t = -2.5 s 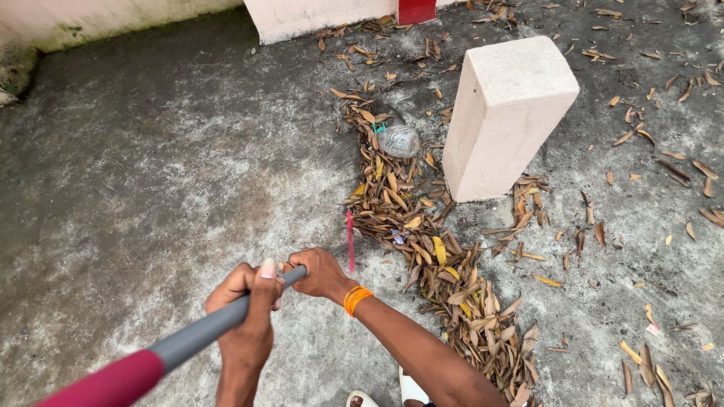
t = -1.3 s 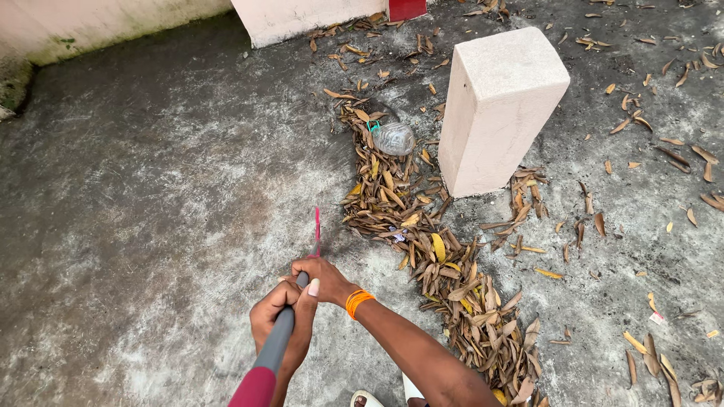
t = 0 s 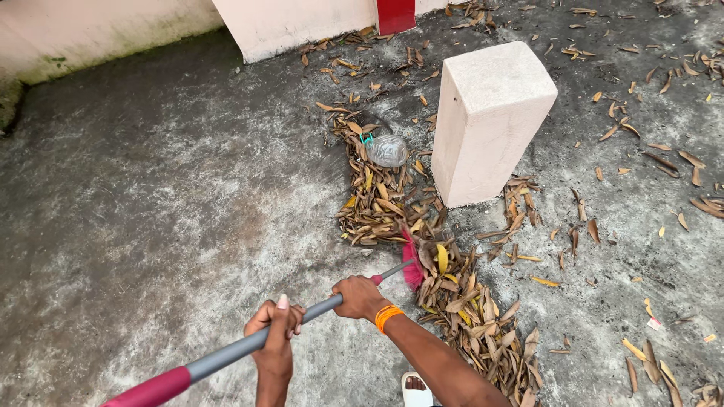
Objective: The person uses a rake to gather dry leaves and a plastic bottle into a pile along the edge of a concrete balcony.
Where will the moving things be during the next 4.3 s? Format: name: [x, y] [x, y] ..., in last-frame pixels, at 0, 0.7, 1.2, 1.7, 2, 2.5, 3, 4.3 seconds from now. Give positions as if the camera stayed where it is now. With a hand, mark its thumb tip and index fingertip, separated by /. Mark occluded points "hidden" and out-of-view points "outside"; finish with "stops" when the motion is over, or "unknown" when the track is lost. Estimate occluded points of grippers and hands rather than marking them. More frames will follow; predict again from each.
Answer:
pink and grey long-handled floor squeegee: [326, 305] [305, 296] [297, 293] [275, 276] [289, 270] [202, 238] [219, 247] [233, 207]
pile of dry leaves: [439, 262] [441, 254] [438, 249] [430, 234] [418, 229] [382, 222] [382, 222] [371, 176]
left hand: [281, 299]/[284, 325] [313, 297]/[300, 327] [239, 288]/[247, 314] [284, 260]/[274, 290] [253, 256]/[251, 280] [125, 210]/[126, 240] [181, 232]/[178, 252] [162, 177]/[164, 198]
right hand: [337, 304]/[341, 303] [301, 302]/[308, 293] [299, 286]/[318, 293] [281, 275]/[293, 272] [296, 274]/[303, 271] [213, 237]/[236, 251] [238, 255]/[242, 254] [259, 222]/[262, 222]

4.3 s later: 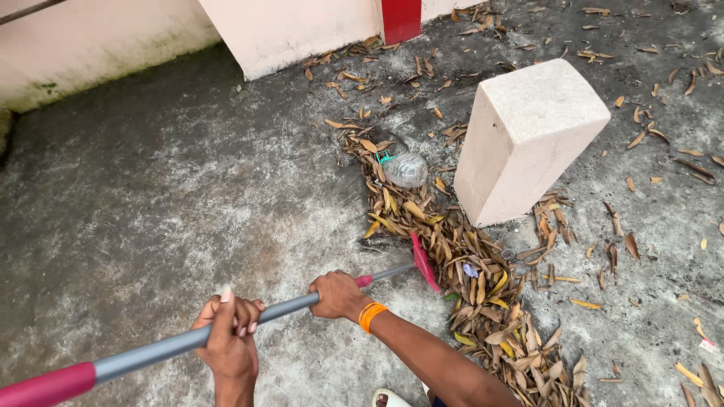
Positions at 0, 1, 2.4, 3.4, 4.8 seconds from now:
pink and grey long-handled floor squeegee: [297, 303] [331, 278] [332, 240] [333, 225] [358, 232]
pile of dry leaves: [466, 265] [482, 243] [475, 208] [475, 208] [516, 183]
left hand: [225, 294]/[231, 323] [275, 262]/[278, 292] [336, 242]/[334, 265] [340, 225]/[337, 245] [313, 202]/[327, 234]
right hand: [317, 304]/[320, 303] [341, 281]/[346, 280] [311, 245]/[331, 248] [314, 229]/[330, 231] [358, 246]/[362, 246]

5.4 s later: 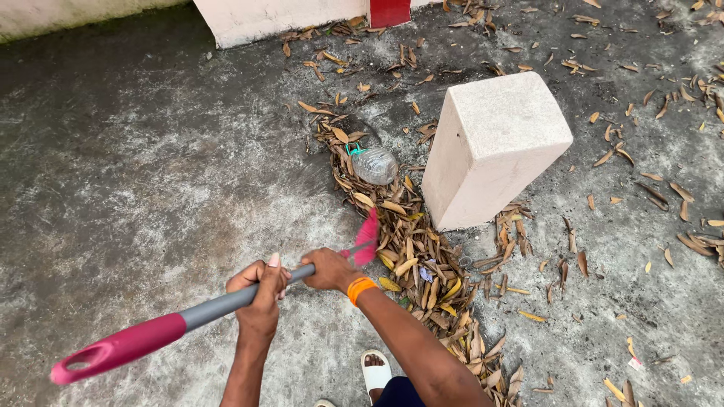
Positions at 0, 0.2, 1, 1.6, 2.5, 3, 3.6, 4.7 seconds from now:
pink and grey long-handled floor squeegee: [302, 272] [302, 275] [281, 227] [205, 175] [266, 162] [249, 134] [274, 137] [277, 51]
clear plastic bottle with green handle: [374, 165] [374, 165] [374, 165] [374, 165] [336, 80] [391, 121] stops
pile of dry leaves: [421, 260] [419, 260] [353, 217] [302, 176] [353, 127] [356, 87] [363, 91] [357, 28]
left hand: [275, 259]/[272, 292] [261, 258]/[260, 291] [249, 205]/[238, 234] [148, 145]/[149, 177] [227, 133]/[224, 157] [259, 88]/[250, 109] [239, 110]/[238, 130] outside/[247, 14]
right hand: [306, 279]/[309, 274] [314, 277]/[314, 278] [290, 235]/[295, 234] [226, 191]/[235, 189] [286, 181]/[289, 179] [261, 143]/[272, 138] [292, 158]/[296, 156] [281, 83]/[288, 87]

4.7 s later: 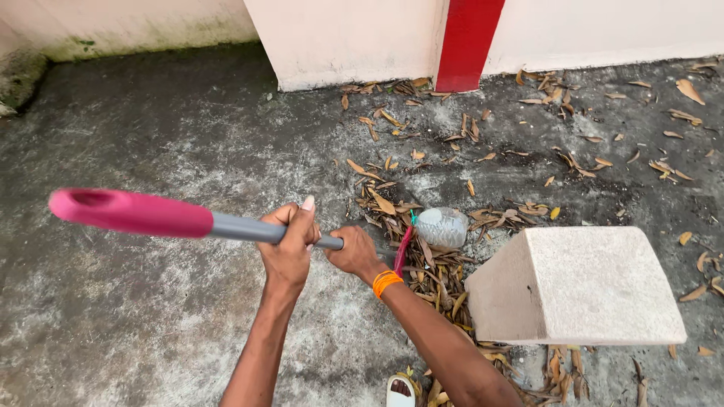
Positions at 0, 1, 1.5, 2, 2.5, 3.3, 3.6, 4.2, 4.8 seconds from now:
pink and grey long-handled floor squeegee: [328, 242] [348, 208] [341, 221] [298, 179] [302, 176] [339, 147] [322, 131] [322, 167] [308, 190]
clear plastic bottle with green handle: [441, 227] [441, 227] [441, 227] [441, 227] [441, 227] [445, 151] [455, 224] stops
pile of dry leaves: [439, 287] [464, 257] [434, 238] [395, 218] [413, 226] [439, 232] [432, 248] stops
left hand: [306, 206]/[298, 241] [357, 166]/[342, 205] [326, 188]/[317, 215] [286, 143]/[276, 170] [272, 136]/[265, 162] [316, 111]/[314, 133] [306, 88]/[304, 114] [305, 136]/[302, 156] [327, 181]/[311, 202]
right hand: [326, 248]/[333, 252] [336, 220]/[344, 218] [340, 229]/[344, 229] [300, 195]/[304, 192] [308, 185]/[316, 191] [340, 162]/[346, 167] [315, 149]/[326, 152] [321, 185]/[322, 183] [302, 204]/[310, 204]

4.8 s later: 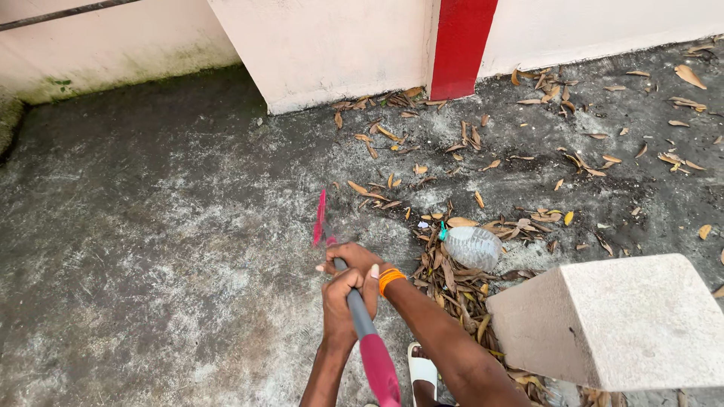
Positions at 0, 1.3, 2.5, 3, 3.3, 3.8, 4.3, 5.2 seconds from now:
pink and grey long-handled floor squeegee: [342, 267] [331, 370] [370, 272] [363, 245] [347, 224] [306, 188] [327, 156] [336, 139]
pile of dry leaves: [457, 296] [457, 296] [457, 296] [465, 285] [451, 262] [426, 209] [432, 185] [430, 161]
left hand: [371, 272]/[355, 299] [296, 380]/outside [353, 246]/[350, 284] [357, 219]/[358, 243] [327, 199]/[329, 225] [317, 146]/[312, 176] [306, 119]/[304, 139] [336, 99]/[333, 119]
right hand: [331, 271]/[339, 269] [329, 352]/[340, 353] [356, 267]/[367, 268] [354, 248]/[358, 245] [349, 232]/[355, 228] [314, 194]/[320, 185] [330, 170]/[333, 171] [334, 157]/[338, 152]

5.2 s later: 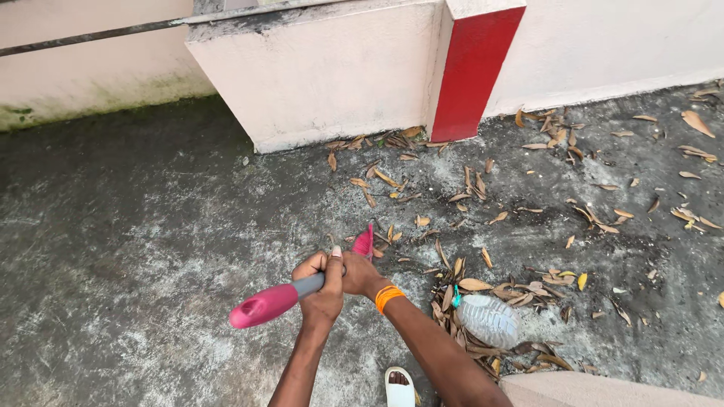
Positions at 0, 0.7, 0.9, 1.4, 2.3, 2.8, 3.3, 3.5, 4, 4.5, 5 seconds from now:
pink and grey long-handled floor squeegee: [334, 274] [320, 269] [307, 286] [318, 263] [294, 245] [261, 255] [232, 228] [236, 237] [265, 246] [277, 226] [301, 238]
pile of dry leaves: [462, 339] [445, 326] [445, 326] [454, 316] [439, 321] stops
left hand: [335, 249]/[332, 277] [335, 240]/[326, 268] [326, 256]/[318, 283] [285, 238]/[286, 269] [263, 220]/[263, 248] [264, 227]/[257, 249] [176, 202]/[185, 227] [239, 202]/[236, 227] [249, 230]/[243, 255] [235, 196]/[236, 225] [296, 218]/[287, 242]
right hand: [329, 276]/[334, 267] [307, 255]/[320, 260] [315, 279]/[318, 276] [321, 268]/[325, 267] [299, 255]/[303, 254] [262, 247]/[270, 243] [244, 231]/[252, 233] [253, 229]/[266, 224] [262, 254]/[268, 248] [284, 230]/[287, 231] [302, 248]/[305, 242]

